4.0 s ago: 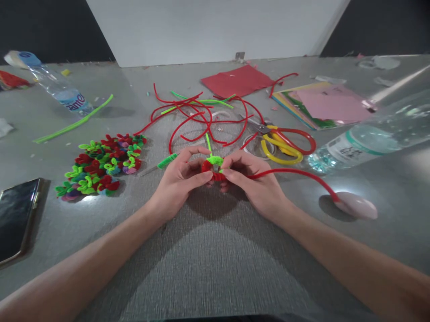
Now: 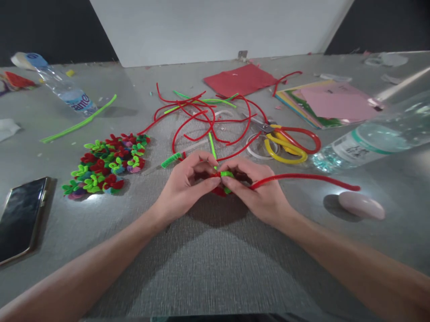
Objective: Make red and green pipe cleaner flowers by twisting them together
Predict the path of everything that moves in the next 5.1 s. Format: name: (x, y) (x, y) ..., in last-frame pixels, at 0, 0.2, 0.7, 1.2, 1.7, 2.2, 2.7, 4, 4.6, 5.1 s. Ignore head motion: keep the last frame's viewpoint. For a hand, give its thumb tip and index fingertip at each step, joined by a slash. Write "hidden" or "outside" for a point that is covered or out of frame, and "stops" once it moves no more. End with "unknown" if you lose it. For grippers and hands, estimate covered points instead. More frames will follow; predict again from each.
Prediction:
left hand: (223, 179)/(217, 169) (221, 179)/(218, 173) (223, 179)/(222, 186) (218, 178)/(221, 183) (212, 181)/(220, 185) (211, 181)/(219, 185) (212, 184)/(219, 187) (220, 179)/(222, 181) (222, 178)/(223, 184) (220, 176)/(221, 180)
right hand: (223, 178)/(220, 179) (222, 178)/(221, 179) (221, 180)/(224, 183) (222, 180)/(227, 182) (225, 183)/(223, 183) (226, 184)/(226, 184) (225, 187)/(224, 189) (226, 177)/(226, 182) (227, 179)/(223, 181) (224, 178)/(223, 178)

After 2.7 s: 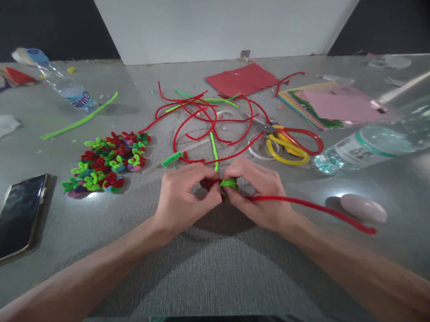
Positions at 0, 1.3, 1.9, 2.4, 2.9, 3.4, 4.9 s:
red and green pipe cleaner flower with long red stem: (224, 185) (226, 180) (225, 180) (224, 181) (219, 177) (218, 178) (221, 181)
left hand: (214, 184)/(220, 187) (221, 180)/(224, 182) (224, 178)/(224, 184) (222, 176)/(222, 180) (220, 171)/(219, 182) (224, 175)/(220, 185) (222, 175)/(222, 183)
right hand: (227, 187)/(226, 189) (228, 178)/(227, 182) (229, 179)/(225, 181) (225, 179)/(224, 178) (223, 174)/(221, 173) (225, 175)/(228, 173) (230, 181)/(226, 184)

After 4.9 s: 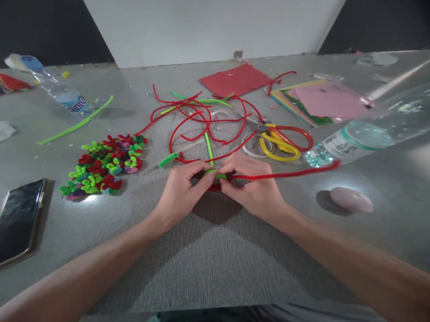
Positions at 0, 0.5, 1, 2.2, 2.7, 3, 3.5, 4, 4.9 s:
red and green pipe cleaner flower with long red stem: (216, 179) (211, 174) (208, 175) (213, 177) (213, 177) (213, 177) (213, 180) (212, 180) (204, 177)
left hand: (217, 172)/(218, 181) (211, 167)/(214, 175) (217, 176)/(218, 173) (214, 174)/(216, 174) (213, 175)/(216, 175) (213, 173)/(216, 171) (215, 177)/(216, 171) (215, 175)/(215, 173) (223, 178)/(219, 183)
right hand: (224, 178)/(221, 181) (229, 157)/(224, 170) (229, 156)/(225, 173) (219, 179)/(220, 179) (218, 178)/(220, 179) (219, 177)/(221, 178) (217, 172)/(219, 177) (218, 172)/(221, 176) (240, 146)/(237, 172)

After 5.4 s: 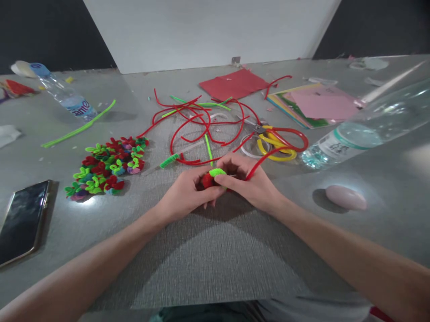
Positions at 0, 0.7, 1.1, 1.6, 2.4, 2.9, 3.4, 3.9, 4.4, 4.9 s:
left hand: (227, 189)/(220, 188) (228, 183)/(213, 189) (217, 171)/(213, 188) (216, 170)/(210, 183) (218, 170)/(209, 184) (216, 169)/(210, 185) (216, 166)/(211, 184) (214, 164)/(211, 182) (216, 168)/(208, 184) (218, 168)/(209, 186)
right hand: (213, 175)/(221, 173) (218, 165)/(225, 174) (213, 176)/(214, 172) (217, 170)/(217, 171) (214, 171)/(214, 172) (213, 175)/(211, 173) (215, 174)/(217, 172) (215, 173)/(218, 169) (213, 175)/(216, 171) (215, 175)/(216, 171)

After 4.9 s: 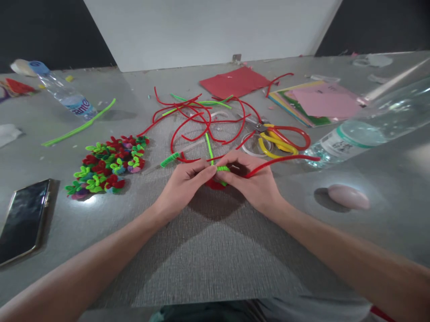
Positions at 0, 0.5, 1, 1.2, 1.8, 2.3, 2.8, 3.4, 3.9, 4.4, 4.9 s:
red and green pipe cleaner flower with long red stem: (218, 176) (222, 170) (222, 174) (222, 176) (221, 179) (222, 180) (220, 180) (221, 177) (221, 177) (221, 167) (219, 166)
left hand: (219, 167)/(210, 185) (222, 174)/(221, 172) (221, 173)/(221, 176) (223, 175)/(224, 176) (221, 177)/(219, 181) (219, 177)/(219, 182) (213, 179)/(216, 183) (213, 177)/(217, 177) (215, 176)/(216, 175) (220, 175)/(213, 158) (214, 169)/(206, 155)
right hand: (216, 174)/(217, 170) (221, 166)/(224, 164) (221, 169)/(222, 169) (221, 169)/(219, 170) (222, 174)/(218, 174) (221, 176)/(217, 175) (221, 177)/(216, 176) (222, 172)/(221, 173) (220, 170)/(219, 170) (221, 165)/(222, 160) (218, 170)/(221, 156)

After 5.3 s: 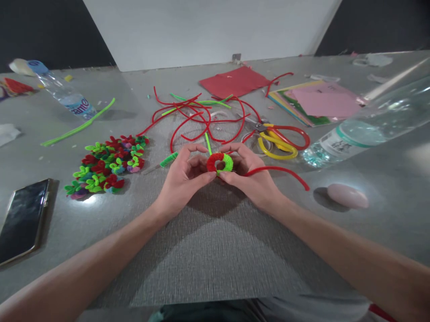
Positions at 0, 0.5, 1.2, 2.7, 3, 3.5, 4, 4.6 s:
red and green pipe cleaner flower with long red stem: (220, 165) (219, 164) (218, 164) (207, 161) (210, 166) (212, 182) stops
left hand: (218, 173)/(206, 154) (217, 172)/(204, 154) (219, 176)/(206, 157) (210, 166)/(198, 159) (213, 171)/(206, 154) (221, 180)/(216, 176) (217, 176)/(214, 172) (214, 177)/(215, 174)
right hand: (219, 175)/(221, 156) (222, 175)/(220, 156) (220, 176)/(220, 156) (225, 157)/(232, 159) (227, 154)/(234, 153) (228, 156)/(233, 154) (221, 167)/(222, 170) (219, 179)/(221, 181)

